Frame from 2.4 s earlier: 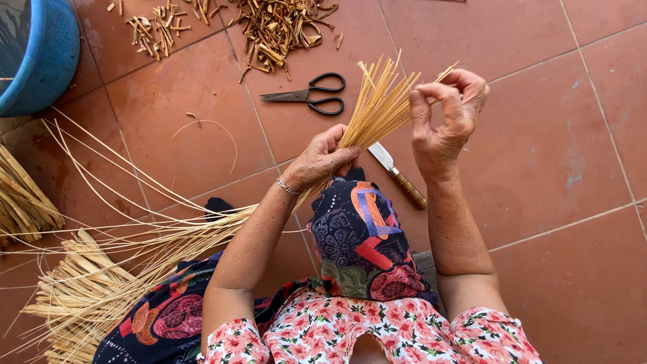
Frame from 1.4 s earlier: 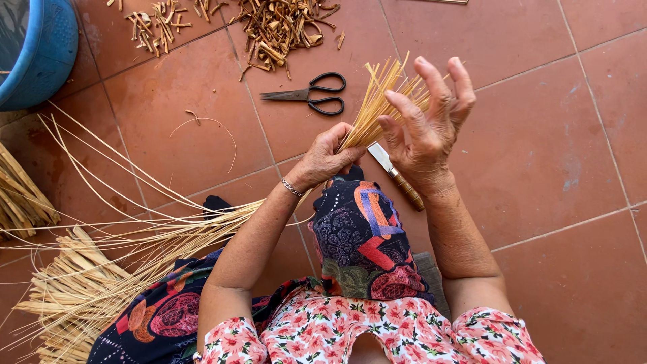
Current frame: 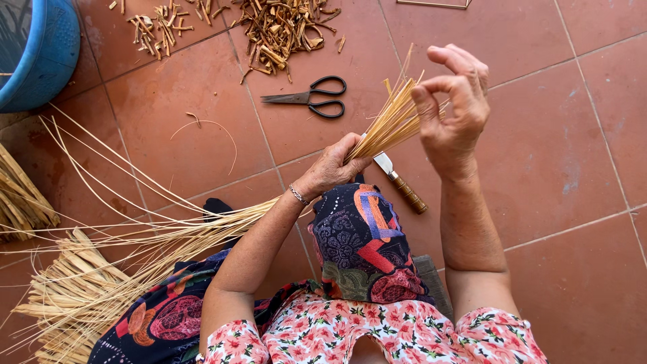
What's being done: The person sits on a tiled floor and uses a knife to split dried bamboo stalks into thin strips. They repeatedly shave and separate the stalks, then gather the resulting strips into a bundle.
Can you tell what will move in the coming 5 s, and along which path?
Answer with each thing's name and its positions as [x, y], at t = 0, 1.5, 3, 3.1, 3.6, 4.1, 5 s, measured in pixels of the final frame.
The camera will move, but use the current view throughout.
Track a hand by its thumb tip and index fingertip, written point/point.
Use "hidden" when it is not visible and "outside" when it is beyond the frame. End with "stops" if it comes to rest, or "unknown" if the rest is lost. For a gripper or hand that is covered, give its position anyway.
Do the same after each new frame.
left hand: [371, 158]/[369, 149] [368, 153]/[375, 141] [370, 158]/[374, 150] [372, 158]/[375, 150] [368, 154]/[371, 143] [366, 154]/[370, 137] [355, 148]/[349, 137]
right hand: [408, 86]/[420, 88] [412, 72]/[402, 56] [430, 84]/[431, 84] [422, 89]/[425, 89] [413, 87]/[422, 85] [414, 91]/[415, 79] [362, 128]/[355, 119]

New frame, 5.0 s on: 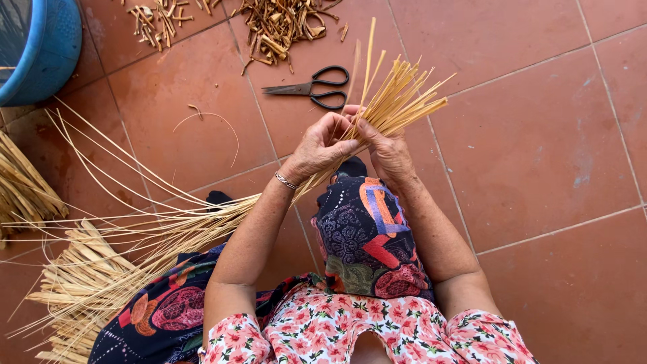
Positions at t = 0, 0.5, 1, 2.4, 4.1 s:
bundle of thin pale strips: [301, 186] [295, 186] [292, 185] [268, 184] [299, 159]
left hand: [355, 141]/[350, 129] [339, 131]/[340, 131] [338, 150]/[335, 150] [352, 171]/[330, 149] [185, 201]/[224, 167]
right hand: [363, 121]/[356, 111] [361, 118]/[361, 112] [357, 115]/[353, 105] [369, 60]/[359, 66] [455, 1]/[460, 22]

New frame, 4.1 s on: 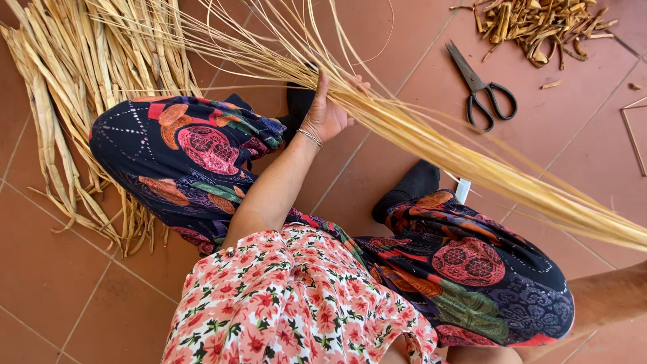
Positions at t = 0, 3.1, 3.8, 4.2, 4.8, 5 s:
bundle of thin pale strips: [425, 140] [440, 128] [445, 137] [408, 147] [402, 97] [391, 110]
left hand: [319, 61]/[364, 69] [310, 64]/[319, 72] [332, 102]/[341, 108] [352, 56]/[366, 66] outside/[351, 6] [342, 24]/[357, 26]

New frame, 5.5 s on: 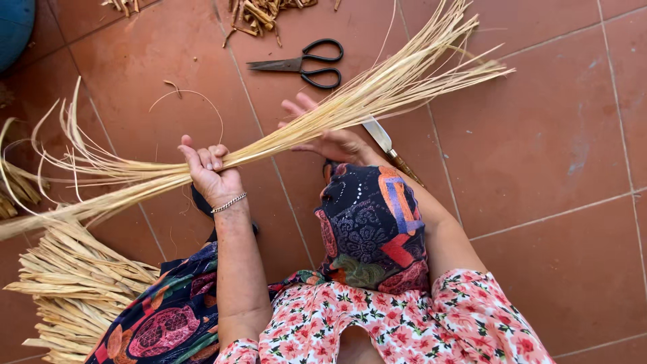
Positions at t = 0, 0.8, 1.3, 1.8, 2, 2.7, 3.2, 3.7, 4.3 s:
bundle of thin pale strips: [263, 148] [237, 189] [242, 180] [243, 185] [238, 209] [223, 163] [53, 306] [120, 311] [115, 304]
left hand: [170, 145]/[180, 133] [117, 214]/[147, 208] [101, 228]/[140, 222] [196, 188]/[195, 198] [296, 155]/[260, 115] [156, 184]/[140, 194] outside [142, 267]/[93, 244] [122, 191]/[122, 173]
right hand: [318, 132]/[293, 93] [355, 82]/[353, 90] [360, 36]/[351, 58] [361, 31]/[364, 75] [341, 40]/[350, 83] outside/[411, 50] outside/[207, 64] [88, 183]/[125, 187] [94, 179]/[107, 169]

